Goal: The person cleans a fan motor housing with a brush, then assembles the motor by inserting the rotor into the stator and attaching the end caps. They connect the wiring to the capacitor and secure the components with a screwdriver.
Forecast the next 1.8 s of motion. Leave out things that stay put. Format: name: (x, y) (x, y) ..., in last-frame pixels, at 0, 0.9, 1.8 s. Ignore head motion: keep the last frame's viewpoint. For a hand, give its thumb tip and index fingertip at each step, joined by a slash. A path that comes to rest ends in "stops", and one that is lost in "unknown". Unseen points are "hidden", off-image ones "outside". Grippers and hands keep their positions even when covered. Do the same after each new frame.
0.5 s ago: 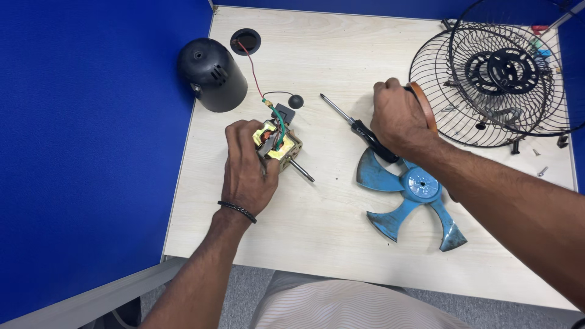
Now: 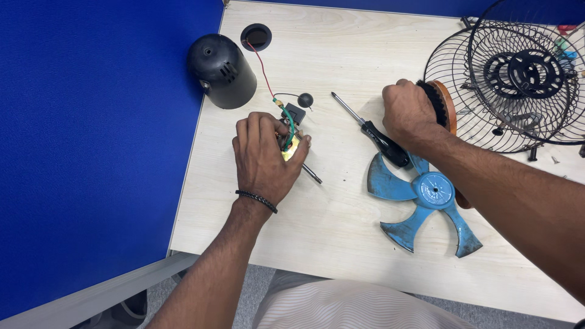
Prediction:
small screw: hidden (302, 130) (291, 125)
left hand: (302, 142)/(283, 131) (279, 133)/(278, 122) (289, 125)/(288, 127)
right hand: (394, 112)/(394, 109) (311, 132)/(306, 129) (295, 133)/(297, 127)

